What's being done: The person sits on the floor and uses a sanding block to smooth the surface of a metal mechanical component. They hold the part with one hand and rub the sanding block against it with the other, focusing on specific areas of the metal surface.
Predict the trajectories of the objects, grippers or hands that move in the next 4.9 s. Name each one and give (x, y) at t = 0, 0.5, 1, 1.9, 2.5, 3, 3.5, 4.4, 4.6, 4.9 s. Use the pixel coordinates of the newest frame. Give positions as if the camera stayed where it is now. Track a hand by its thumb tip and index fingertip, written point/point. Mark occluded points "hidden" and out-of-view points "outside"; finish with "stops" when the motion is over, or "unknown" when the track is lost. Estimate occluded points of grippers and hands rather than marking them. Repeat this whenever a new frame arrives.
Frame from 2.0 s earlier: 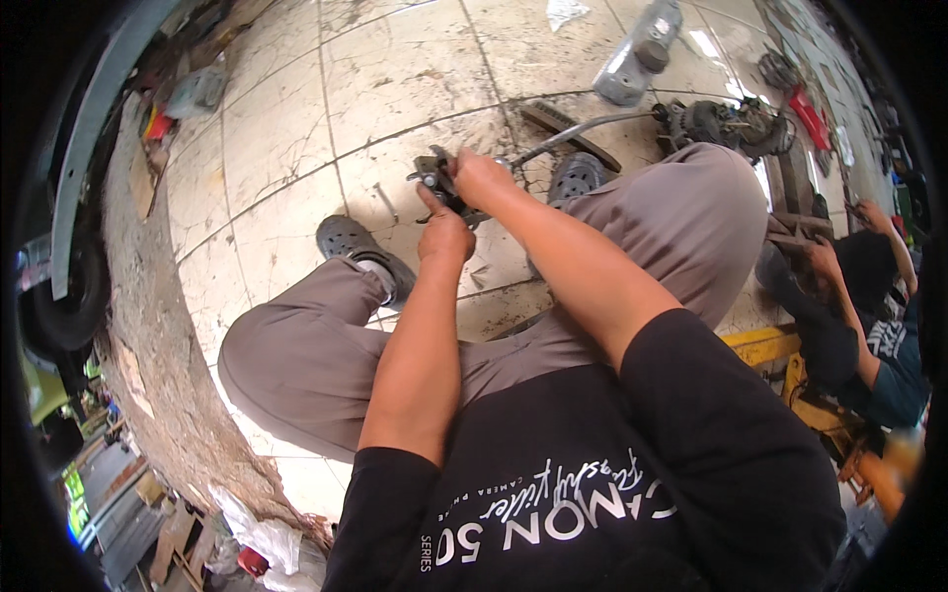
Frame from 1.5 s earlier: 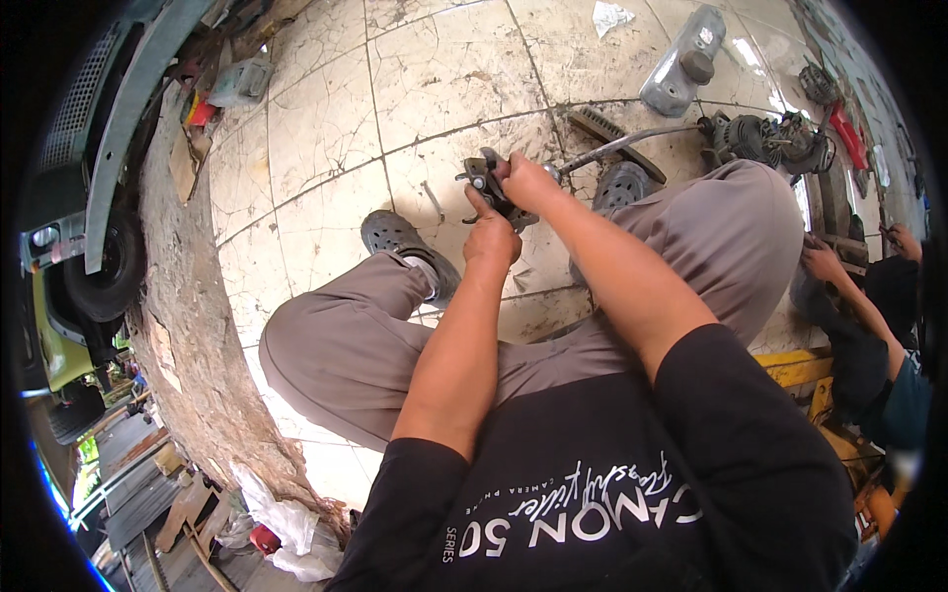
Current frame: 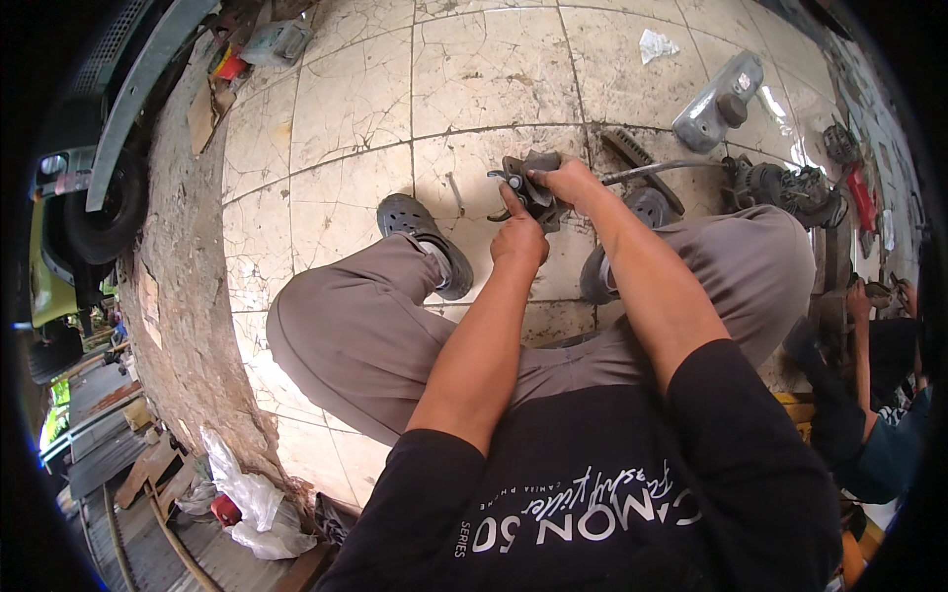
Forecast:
dark sandpaper piece: (542, 161) (544, 165) (551, 167) (572, 148) (562, 140) (554, 160) (559, 168) (538, 172) (531, 171) (550, 168)
right hand: (531, 175)/(540, 167) (534, 176)/(549, 166) (542, 170)/(555, 164) (560, 153)/(575, 146) (552, 146)/(563, 140) (548, 162)/(561, 155) (564, 152)/(579, 156) (532, 185)/(546, 175) (530, 183)/(544, 174) (545, 181)/(558, 170)

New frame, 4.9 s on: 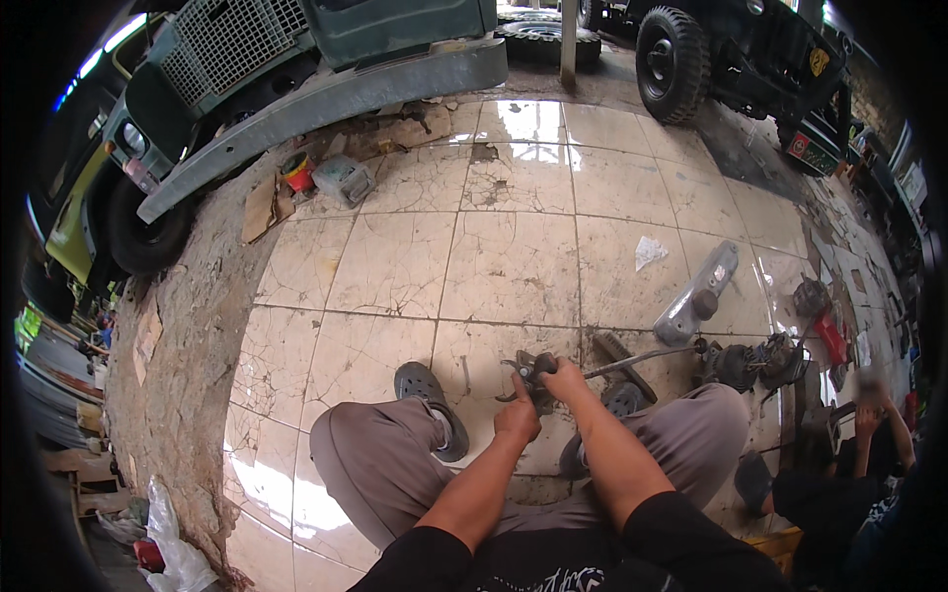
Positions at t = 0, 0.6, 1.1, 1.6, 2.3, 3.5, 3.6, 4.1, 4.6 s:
dark sandpaper piece: (545, 364) (547, 364) (547, 360) (549, 361) (560, 346) (541, 355) (543, 354) (549, 347) (570, 346)
right hand: (540, 375)/(552, 365) (540, 372)/(553, 368) (541, 366)/(551, 366) (544, 365)/(557, 368) (562, 352)/(565, 350) (544, 368)/(558, 365) (547, 368)/(559, 365) (557, 360)/(570, 356) (561, 354)/(576, 355)

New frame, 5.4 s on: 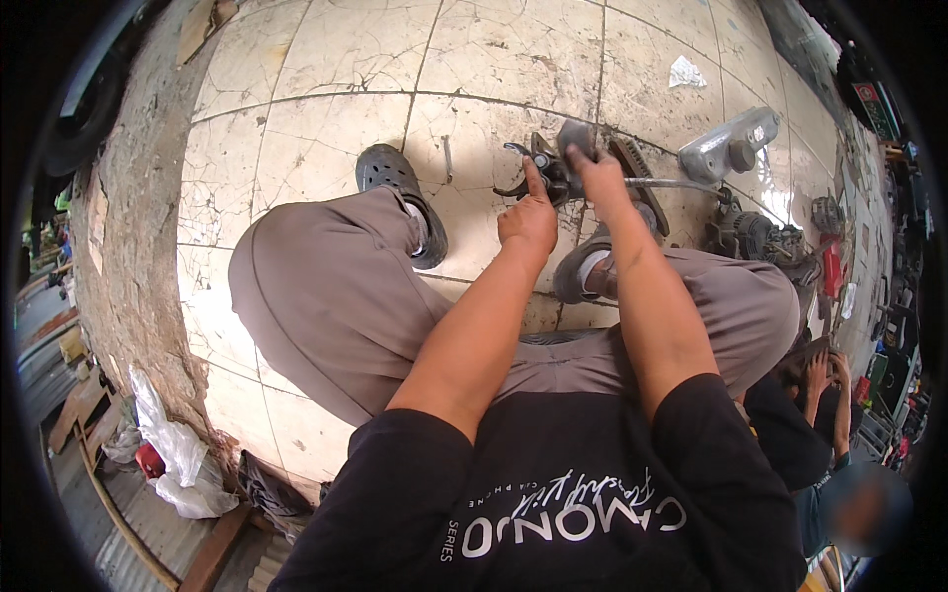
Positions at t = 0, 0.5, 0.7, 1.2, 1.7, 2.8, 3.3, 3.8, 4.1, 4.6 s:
dark sandpaper piece: (576, 141) (577, 143) (565, 148) (570, 150) (565, 150) (576, 160) (552, 146) (558, 145) stops
right hand: (576, 150)/(584, 156) (566, 151)/(581, 159) (558, 162)/(578, 165) (557, 161)/(572, 157) (560, 157)/(575, 154) (574, 169)/(573, 154) (571, 178)/(558, 150) stops

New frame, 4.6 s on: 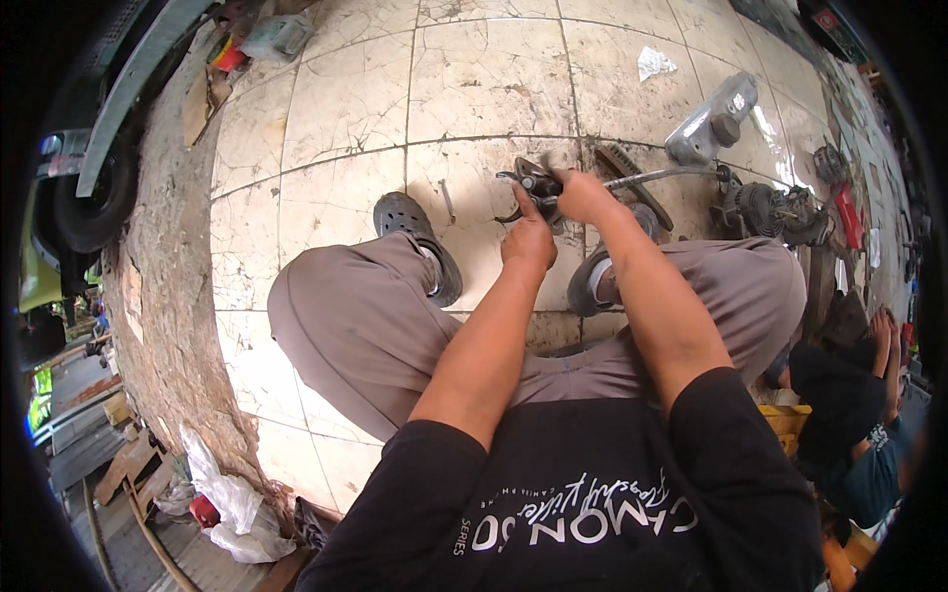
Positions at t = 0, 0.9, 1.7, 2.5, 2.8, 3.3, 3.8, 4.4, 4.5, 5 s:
dark sandpaper piece: (548, 166) (531, 162) (518, 151) (508, 149) (506, 148) (523, 153) (512, 145) (553, 167) (553, 168) (566, 172)
right hand: (564, 195)/(548, 174) (557, 188)/(532, 168) (544, 177)/(517, 156) (547, 175)/(510, 161) (543, 177)/(510, 163) (545, 178)/(517, 161) (538, 182)/(518, 159) (573, 190)/(551, 175) (575, 197)/(552, 173) (581, 198)/(571, 193)

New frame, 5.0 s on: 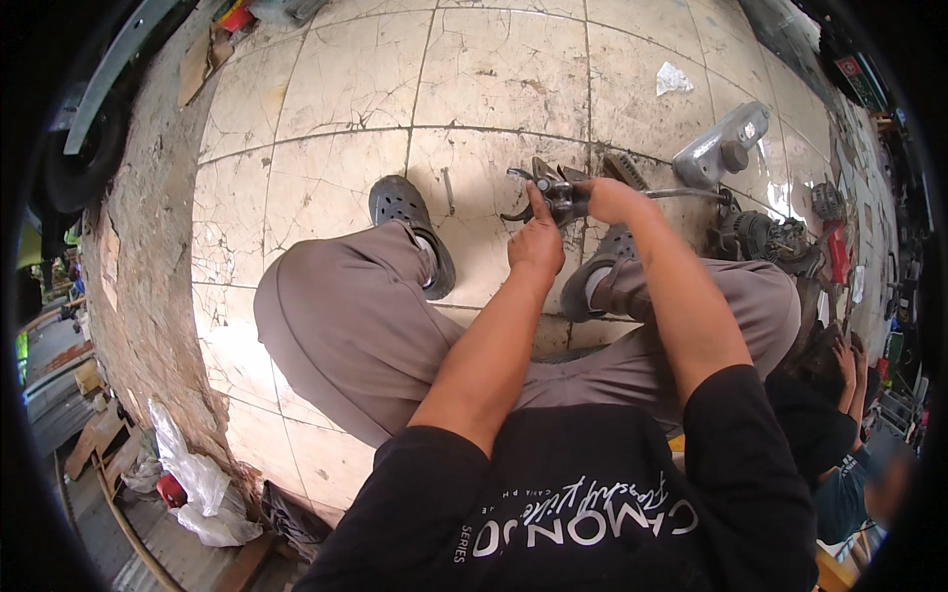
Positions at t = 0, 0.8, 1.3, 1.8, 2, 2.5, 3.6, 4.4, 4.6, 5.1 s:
dark sandpaper piece: (575, 178) (591, 178) (598, 177) (604, 178) (582, 180) (583, 176) hidden (588, 176) (589, 180) (596, 177)
left hand: (549, 245)/(520, 185) (548, 242)/(518, 182) (547, 240)/(515, 182) (544, 240)/(513, 182) (542, 240)/(510, 181) (542, 228)/(503, 168) (544, 240)/(517, 176) stops
right hand: (586, 206)/(576, 199) (604, 228)/(589, 185) (603, 233)/(591, 188) (597, 226)/(586, 186) (584, 233)/(569, 196) (572, 227)/(570, 188) unknown

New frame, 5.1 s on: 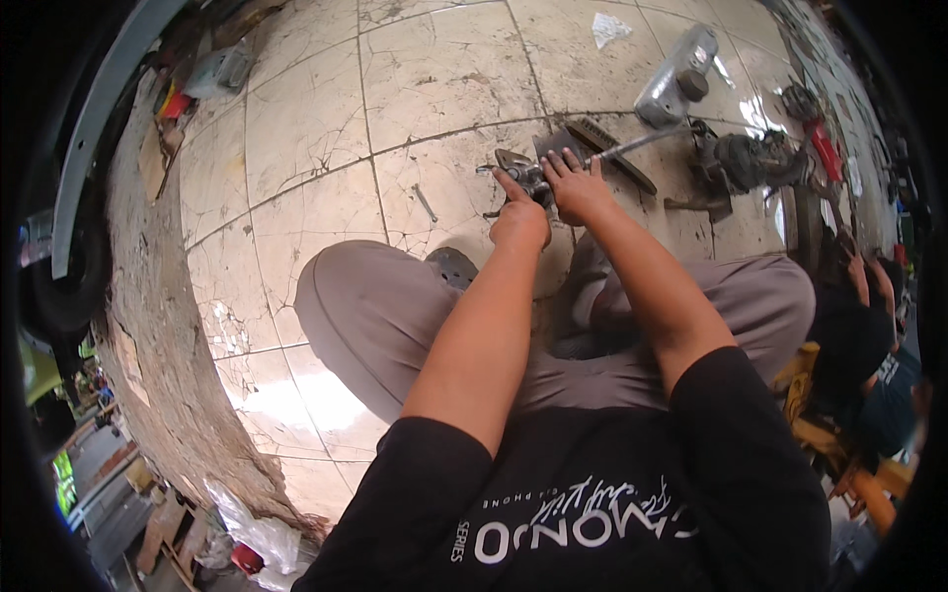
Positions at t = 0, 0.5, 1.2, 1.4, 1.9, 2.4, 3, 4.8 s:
dark sandpaper piece: (557, 148) (548, 157) (559, 147) (588, 145) (581, 144) (566, 151) (586, 146) (585, 145)
metal gear shifter assembly with long lever: (535, 182) (522, 183) (538, 182) (553, 177) (550, 177) (545, 179) (559, 172) (555, 171)
left hand: (530, 225)/(483, 174) (515, 233)/(479, 177) (532, 224)/(484, 168) (540, 223)/(494, 167) (520, 226)/(483, 148) (549, 228)/(492, 149) (545, 221)/(498, 158) (548, 227)/(499, 158)
right hand: (564, 198)/(547, 163) (560, 205)/(540, 173) (569, 190)/(553, 161) (586, 173)/(575, 149) (585, 173)/(583, 153) (587, 177)/(568, 153) (614, 167)/(586, 154) (590, 183)/(569, 153)

